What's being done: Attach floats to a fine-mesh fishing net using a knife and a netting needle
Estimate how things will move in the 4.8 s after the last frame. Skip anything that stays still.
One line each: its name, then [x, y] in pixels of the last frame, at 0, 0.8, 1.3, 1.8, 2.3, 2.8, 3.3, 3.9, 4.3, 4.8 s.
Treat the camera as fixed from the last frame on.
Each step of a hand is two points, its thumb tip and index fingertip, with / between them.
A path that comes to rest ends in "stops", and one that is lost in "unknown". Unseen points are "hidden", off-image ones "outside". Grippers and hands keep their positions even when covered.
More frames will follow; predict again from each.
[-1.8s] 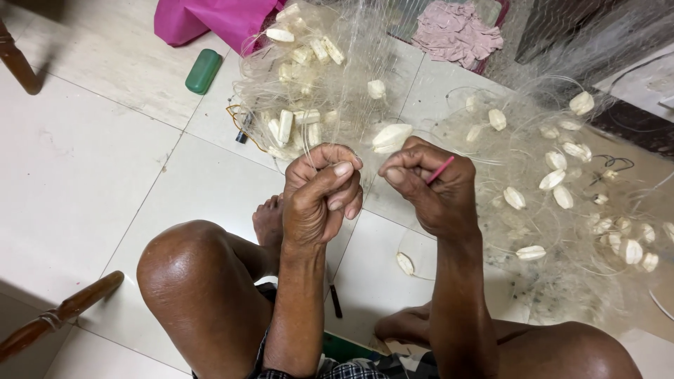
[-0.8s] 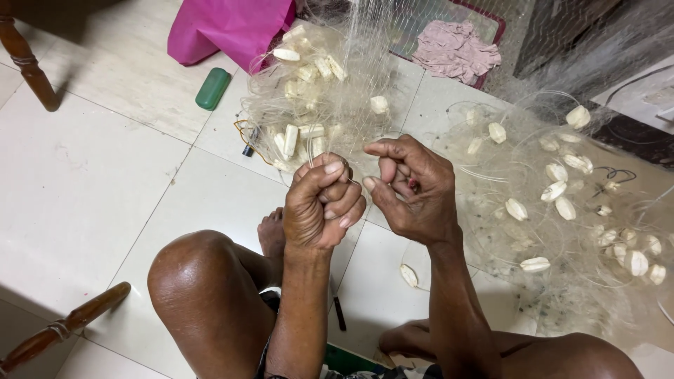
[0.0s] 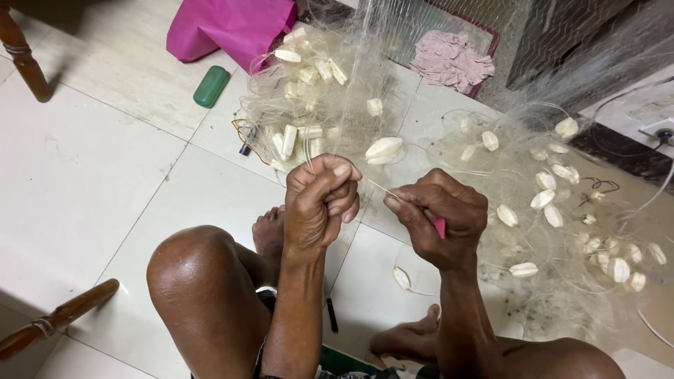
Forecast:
pink netting needle: [439, 225] [420, 243] [419, 244] [446, 255] [353, 314] [320, 311] [311, 322] [451, 199] [412, 195] [386, 183]
fine-mesh fishing net with white floats: [345, 116] [356, 117] [359, 119] [357, 116] [361, 115] [360, 119] [369, 117] [359, 118] [348, 119] [338, 123]
left hand: [342, 170]/[353, 174] [365, 183]/[364, 175] [367, 185]/[364, 178] [362, 182]/[360, 172] [369, 183]/[368, 173] [371, 188]/[372, 181] [368, 193]/[369, 187] [365, 192]/[367, 187] [362, 194]/[360, 187] [376, 194]/[374, 193]
right hand: [393, 195]/[391, 194] [386, 207]/[384, 210] [389, 206]/[387, 210] [407, 238]/[409, 239] [321, 274]/[317, 254] [288, 286]/[283, 268] [280, 293]/[277, 282] [418, 185]/[428, 168] [399, 182]/[403, 190] [376, 181]/[389, 161]

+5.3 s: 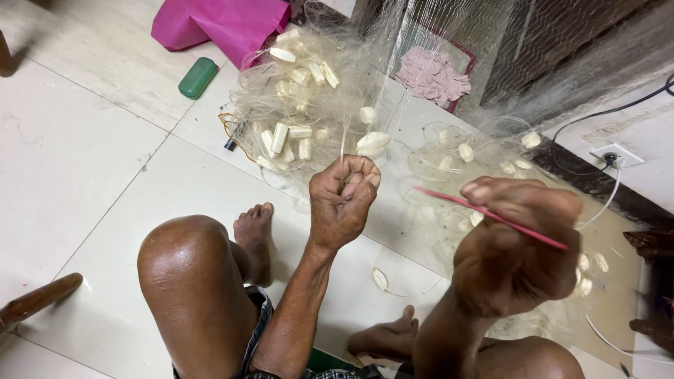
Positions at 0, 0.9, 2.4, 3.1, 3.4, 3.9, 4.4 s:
pink netting needle: [490, 216] [467, 218] [505, 266] [504, 330] [450, 336] [392, 344] [399, 340]
fine-mesh fishing net with white floats: [348, 116] [345, 117] [361, 123] stops
left hand: [374, 179]/[377, 179] [371, 182]/[370, 185] [367, 186]/[369, 184] [367, 188]/[369, 184] [368, 191]/[371, 188] [369, 191]/[372, 188] [369, 186]/[370, 184]
right hand: [507, 234]/[510, 214] [460, 213]/[435, 185] [464, 263]/[460, 237] [470, 333]/[455, 323] [417, 339]/[402, 328] [378, 339]/[360, 340] [375, 334]/[362, 336]

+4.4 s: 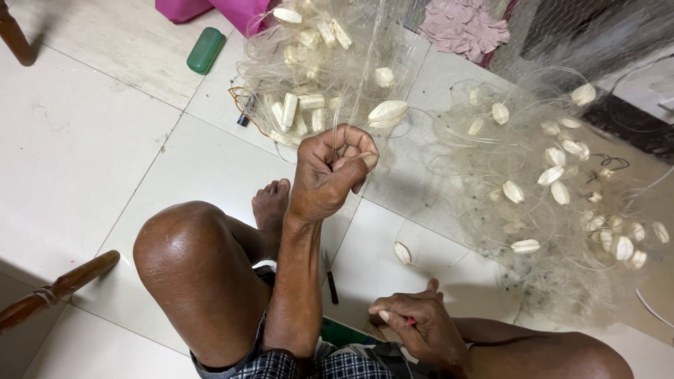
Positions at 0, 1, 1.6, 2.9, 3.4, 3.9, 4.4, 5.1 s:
pink netting needle: [410, 321] [430, 321] [424, 305] [473, 167] [567, 199] [558, 233] [541, 233] [535, 244]
fine-mesh fishing net with white floats: [354, 88] [358, 85] [357, 84] [343, 79] [362, 75] [369, 68] [374, 69] [372, 74]
left hand: [369, 161]/[370, 159] [371, 152]/[371, 145] [365, 150]/[364, 147] [376, 147]/[374, 145] [340, 127]/[349, 119] [314, 106]/[321, 108] [313, 102]/[314, 109] [323, 98]/[325, 104]
right hand: [384, 315]/[371, 317] [403, 312]/[389, 310] [400, 296]/[387, 292] [454, 147]/[465, 156] [598, 183]/[565, 178] [563, 221]/[554, 211] [546, 242]/[546, 224] [526, 241]/[557, 261]

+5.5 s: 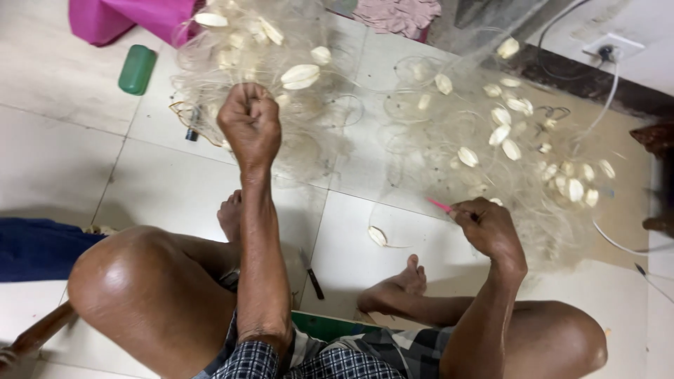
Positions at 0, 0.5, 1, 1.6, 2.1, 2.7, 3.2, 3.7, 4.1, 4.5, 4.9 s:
pink netting needle: [447, 208] [478, 201] [499, 198] [481, 226] [482, 226] [488, 210] [505, 204] [495, 231] [484, 240] [489, 237] [480, 240]
fine-mesh fishing net with white floats: [284, 63] [297, 61] [302, 63] [302, 69] [300, 66] [299, 66] [297, 66] [299, 64] [291, 67] stops
left hand: [261, 102]/[269, 104] [255, 98]/[261, 104] [247, 103]/[251, 107] [245, 97]/[250, 100] [244, 96]/[250, 100] [248, 97]/[254, 102] [246, 98]/[251, 103] [234, 94]/[238, 102] [227, 93]/[236, 91] [223, 86]/[229, 107] [233, 87]/[240, 85]
right hand: [458, 218]/[453, 211] [472, 202]/[487, 220] [504, 200]/[498, 195] [491, 232]/[497, 239] [482, 227]/[500, 239] [481, 206]/[507, 230] [513, 202]/[513, 209] [511, 246]/[506, 244] [505, 251]/[500, 258] [485, 239]/[503, 252] [469, 237]/[505, 263]

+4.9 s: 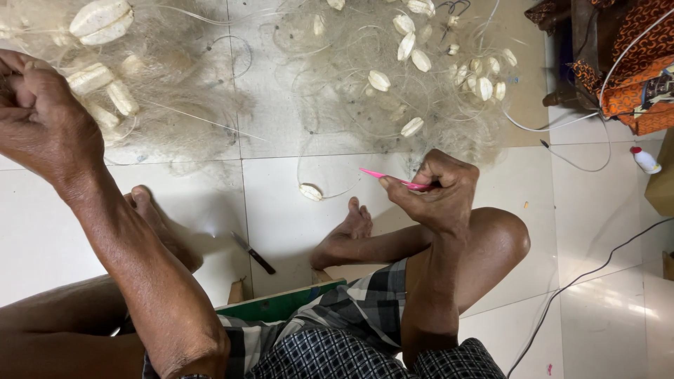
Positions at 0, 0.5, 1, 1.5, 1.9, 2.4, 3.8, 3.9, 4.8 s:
pink netting needle: [398, 181] [335, 212] [306, 196] [157, 199] hidden hidden [518, 162] [494, 148] [229, 67]
fine-mesh fishing net with white floats: [107, 32] [96, 36] [113, 44] [75, 32] [53, 44] [43, 45] [33, 48] [33, 43] [18, 42]
left hand: [33, 74]/[41, 68] outside/[24, 110] [24, 86]/[32, 91] [118, 89]/[114, 89] [74, 100]/[77, 102] [55, 102]/[61, 107] [157, 119]/[155, 118] [165, 118]/[164, 115] [175, 109]/[179, 106]
right hand: [387, 181]/[427, 197] [323, 221]/[351, 213] [368, 194]/[378, 210] [174, 152]/[170, 101] [247, 220]/[247, 221] [415, 193]/[414, 189] [532, 169]/[527, 168] [510, 157]/[507, 150] [217, 60]/[225, 43]

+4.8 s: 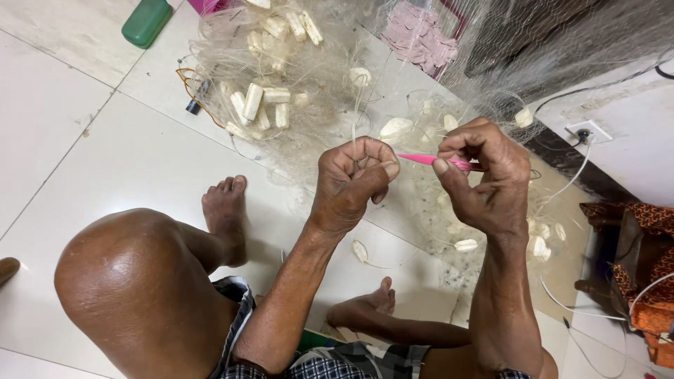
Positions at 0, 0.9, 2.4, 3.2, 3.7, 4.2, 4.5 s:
pink netting needle: [440, 161] [395, 156] [486, 171] [557, 296] [557, 315] hidden hidden
fine-mesh fishing net with white floats: [332, 88] [341, 93] [350, 104] [330, 105] [328, 104] [332, 97] [338, 94]
left hand: [394, 170]/[391, 167] [406, 172]/[407, 158] [386, 172]/[386, 176] [352, 166]/[351, 164] [345, 163]/[345, 160] [356, 157]/[353, 153] [350, 153]/[349, 151]
right hand: [437, 154]/[446, 147] [373, 157]/[388, 138] [431, 166]/[430, 183] [622, 283]/[607, 286] [587, 282]/[579, 319] [368, 294]/[369, 295] [345, 297]/[358, 312]

